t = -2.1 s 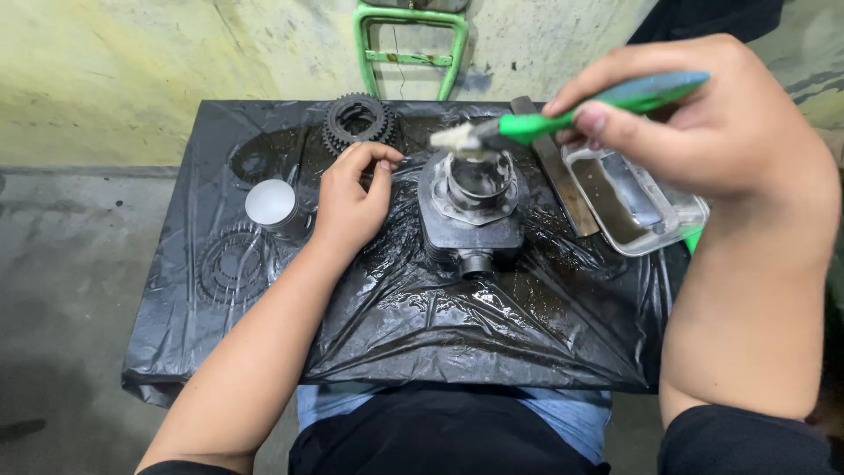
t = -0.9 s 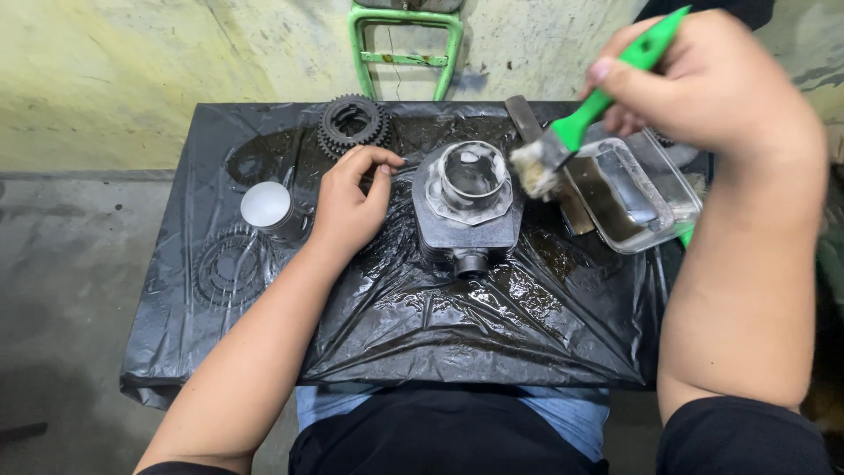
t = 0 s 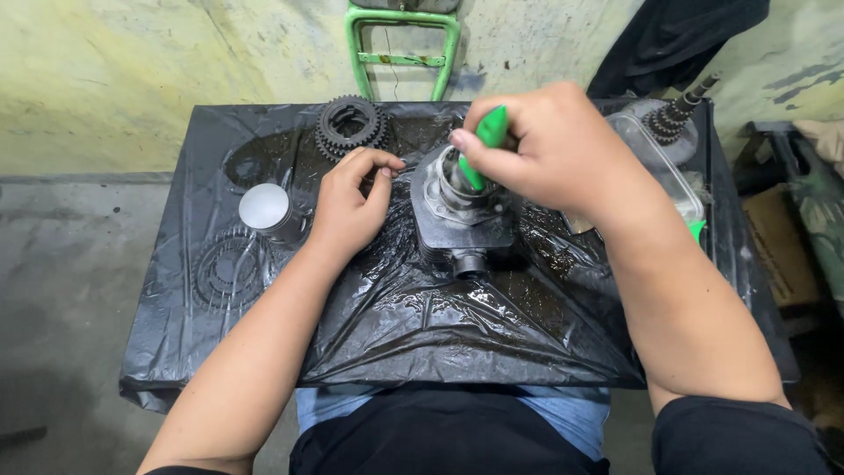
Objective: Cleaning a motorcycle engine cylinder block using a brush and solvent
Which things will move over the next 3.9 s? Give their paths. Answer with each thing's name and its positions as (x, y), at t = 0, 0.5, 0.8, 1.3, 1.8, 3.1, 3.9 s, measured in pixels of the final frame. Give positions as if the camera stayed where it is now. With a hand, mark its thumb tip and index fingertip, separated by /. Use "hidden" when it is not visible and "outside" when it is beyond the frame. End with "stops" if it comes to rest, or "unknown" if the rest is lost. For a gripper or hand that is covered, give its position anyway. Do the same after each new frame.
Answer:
green-handled paintbrush with pale bristles: (480, 156) (574, 104) (516, 130) (543, 93) (676, 50) (680, 143) (675, 142)
left hand: (384, 170)/(399, 169) (385, 171)/(401, 171) (385, 172)/(402, 171) (385, 173)/(402, 170) (386, 170)/(402, 167) (358, 166)/(391, 164) (362, 166)/(390, 162)
right hand: (458, 144)/(478, 157) (560, 67)/(574, 92) (500, 121)/(508, 128) (531, 68)/(539, 84) (691, 9)/(679, 31) (689, 108)/(680, 132) (677, 111)/(679, 127)

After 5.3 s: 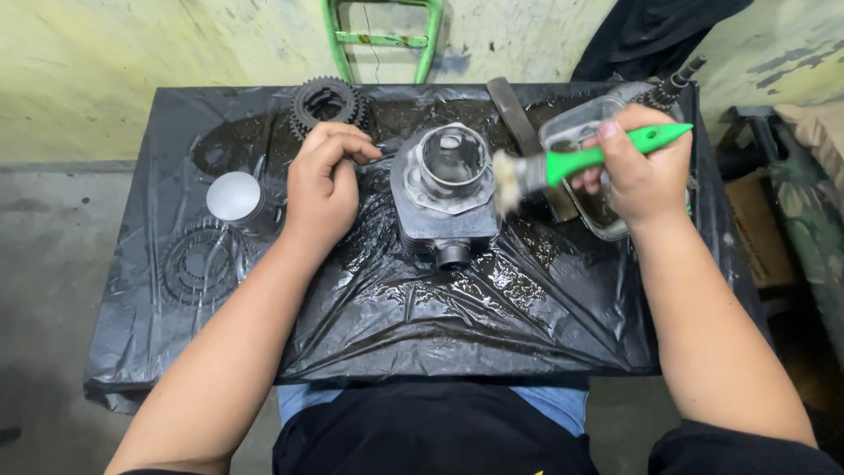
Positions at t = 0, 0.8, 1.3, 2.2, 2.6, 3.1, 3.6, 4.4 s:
right hand: (599, 123)/(595, 149) (603, 134)/(581, 162) (606, 128)/(584, 155) (606, 123)/(580, 157) (611, 122)/(584, 155) (612, 126)/(586, 159) (614, 115)/(586, 150) (609, 126)/(583, 161)

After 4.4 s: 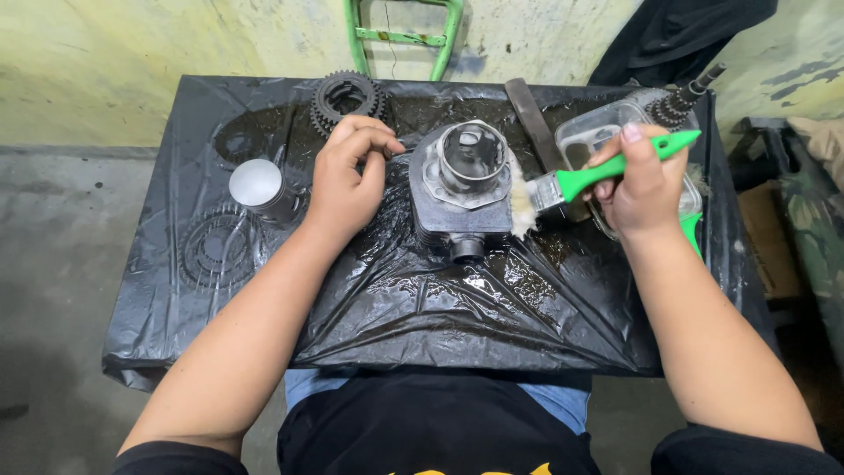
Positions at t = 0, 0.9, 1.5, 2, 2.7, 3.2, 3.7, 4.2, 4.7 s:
green-handled paintbrush with pale bristles: (603, 172) (598, 168) (592, 151) (595, 152) (599, 154) (600, 149) (603, 159) (595, 180) (602, 181)
left hand: (369, 156)/(399, 152) (374, 148)/(402, 151) stops
right hand: (627, 128)/(598, 162) (621, 120)/(589, 157) (621, 121)/(590, 143) (620, 112)/(591, 140) (622, 117)/(592, 147) (624, 113)/(592, 143) (628, 116)/(600, 151) (617, 133)/(594, 165) (619, 142)/(585, 172)

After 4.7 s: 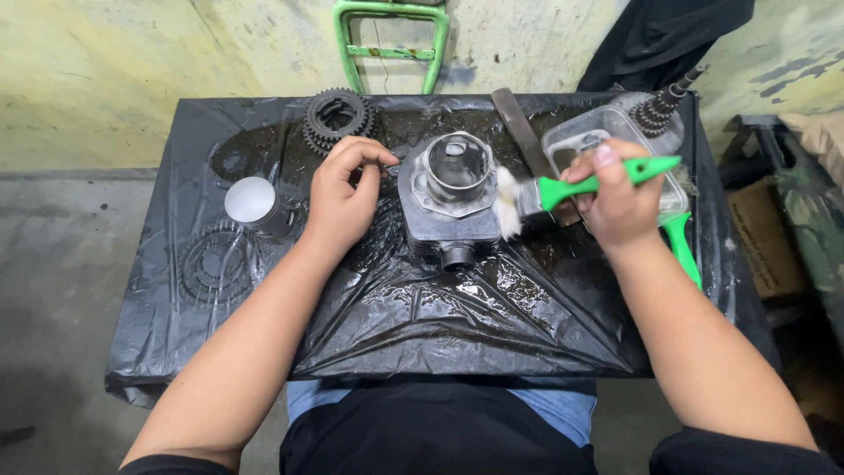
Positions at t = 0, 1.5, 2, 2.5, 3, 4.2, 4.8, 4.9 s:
green-handled paintbrush with pale bristles: (587, 185) (580, 161) (588, 183) (583, 150) (552, 137) (581, 164) (592, 171) (589, 167)
right hand: (601, 146)/(571, 177) (593, 138)/(567, 164) (616, 152)/(582, 186) (609, 112)/(574, 146) (568, 128)/(557, 137) (606, 136)/(573, 163) (605, 132)/(582, 167) (606, 126)/(584, 164)

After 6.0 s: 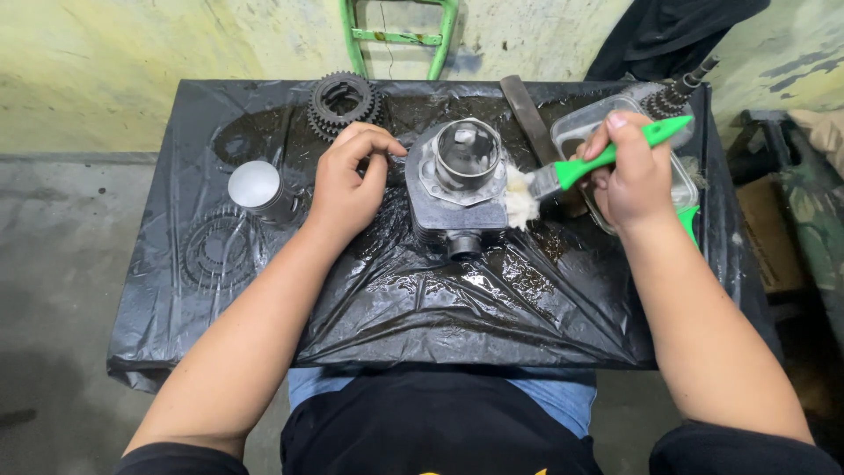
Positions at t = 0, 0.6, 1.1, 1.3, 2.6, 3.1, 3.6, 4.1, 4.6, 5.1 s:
green-handled paintbrush with pale bristles: (597, 160) (562, 193) (523, 200) (472, 203) hidden hidden (491, 65) (479, 69) (505, 64) (487, 67)
left hand: (376, 149)/(403, 150) (371, 154)/(397, 154) (342, 146)/(365, 151) (339, 144)/(362, 147) (341, 140)/(364, 140) (344, 142)/(368, 142) (345, 144)/(369, 144) stops
right hand: (616, 116)/(596, 155) (569, 169)/(550, 186) (511, 182)/(499, 206) (457, 187)/(472, 220) unknown

